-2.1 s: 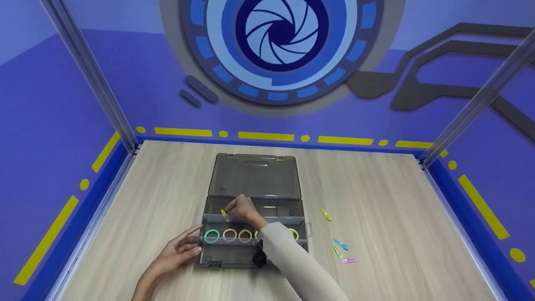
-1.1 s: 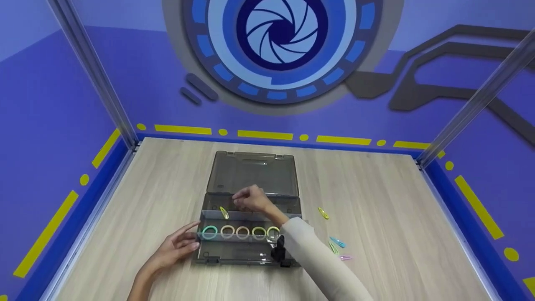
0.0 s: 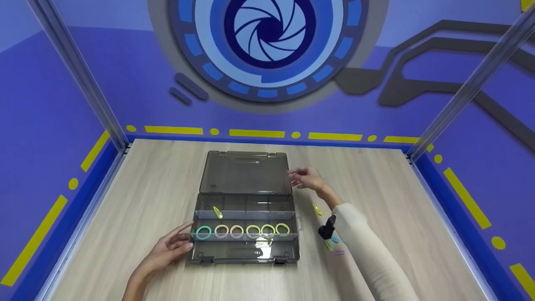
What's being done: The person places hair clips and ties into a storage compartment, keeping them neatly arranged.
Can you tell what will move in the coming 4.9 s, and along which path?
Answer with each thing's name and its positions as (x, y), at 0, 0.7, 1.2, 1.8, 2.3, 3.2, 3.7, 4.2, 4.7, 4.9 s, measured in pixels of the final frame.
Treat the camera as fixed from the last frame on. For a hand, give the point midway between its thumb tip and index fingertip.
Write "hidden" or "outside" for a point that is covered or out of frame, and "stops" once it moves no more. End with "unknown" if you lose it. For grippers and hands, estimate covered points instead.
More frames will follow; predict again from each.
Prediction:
yellow hair clip: (317, 210) (317, 210) (316, 210) (315, 211) (316, 209) (303, 199) (285, 198) (269, 196) (254, 197) (249, 199)
right hand: (292, 179) (318, 200) (317, 213) (318, 214) (319, 210) (307, 201) (287, 198) (272, 197) (257, 199) (253, 201)

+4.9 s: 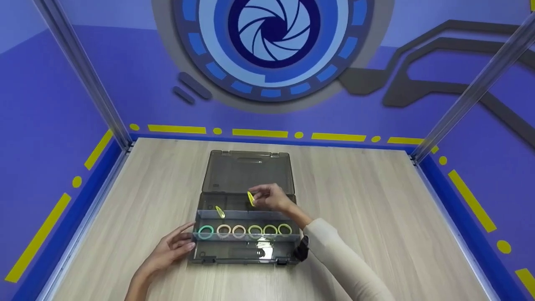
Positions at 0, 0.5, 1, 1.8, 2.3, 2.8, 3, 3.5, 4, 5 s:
yellow hair clip: (252, 199) (241, 204) (237, 209) stops
right hand: (255, 201) (247, 207) (244, 212) (243, 211) (239, 208) (238, 208) (240, 207) (259, 202) (296, 204) (336, 228)

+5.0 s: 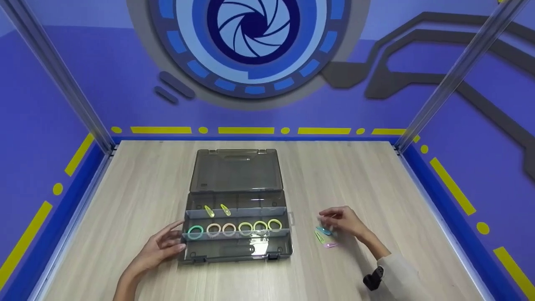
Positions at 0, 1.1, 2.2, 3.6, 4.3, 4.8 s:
blue hair clip: (324, 231) (322, 231) (321, 227) (296, 203) (267, 194) (251, 198)
left hand: (188, 234) (187, 235) (187, 235) (189, 218) stops
right hand: (325, 220) (324, 232) (324, 229) (299, 205) (272, 194) (256, 199)

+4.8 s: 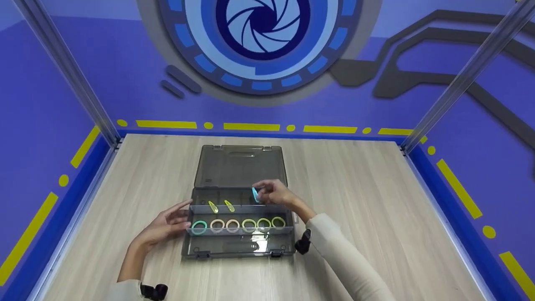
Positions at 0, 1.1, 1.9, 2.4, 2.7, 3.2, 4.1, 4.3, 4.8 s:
blue hair clip: (255, 195) (245, 204) stops
right hand: (260, 195) (251, 204) (254, 203) (266, 197) (277, 197) (305, 202) (325, 229) (326, 234) (326, 235)

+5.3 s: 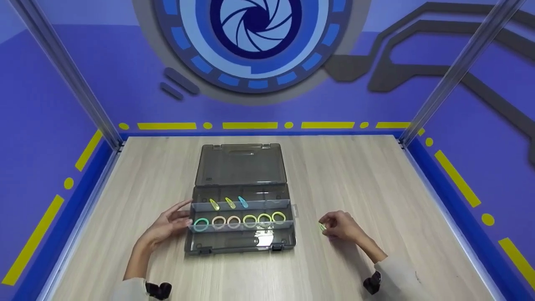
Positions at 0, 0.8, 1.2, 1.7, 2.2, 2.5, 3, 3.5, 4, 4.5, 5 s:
light green hair clip: (322, 227) (316, 204) (307, 193) (289, 184) (273, 183) (264, 186) (259, 196) (257, 200) stops
right hand: (323, 230) (318, 206) (309, 196) (292, 187) (277, 184) (268, 187) (262, 197) (263, 200) (263, 200) (268, 197) (290, 194)

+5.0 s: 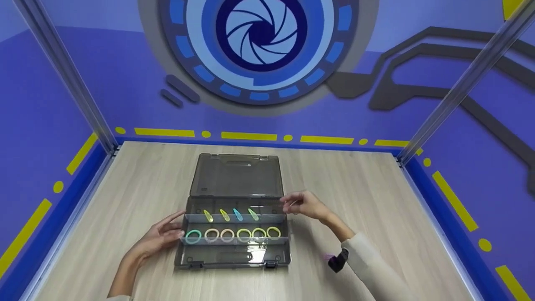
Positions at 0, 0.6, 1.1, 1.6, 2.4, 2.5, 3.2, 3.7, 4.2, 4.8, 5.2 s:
pink hair clip: (329, 257) (329, 257) (329, 257) (331, 258) (325, 251) (325, 251) (322, 247) (318, 239) (311, 214) (302, 201) (298, 191)
right hand: (287, 209) (320, 229) (335, 251) (340, 264) (328, 251) (326, 250) (322, 249) (320, 240) (314, 216) (305, 201) (301, 192)

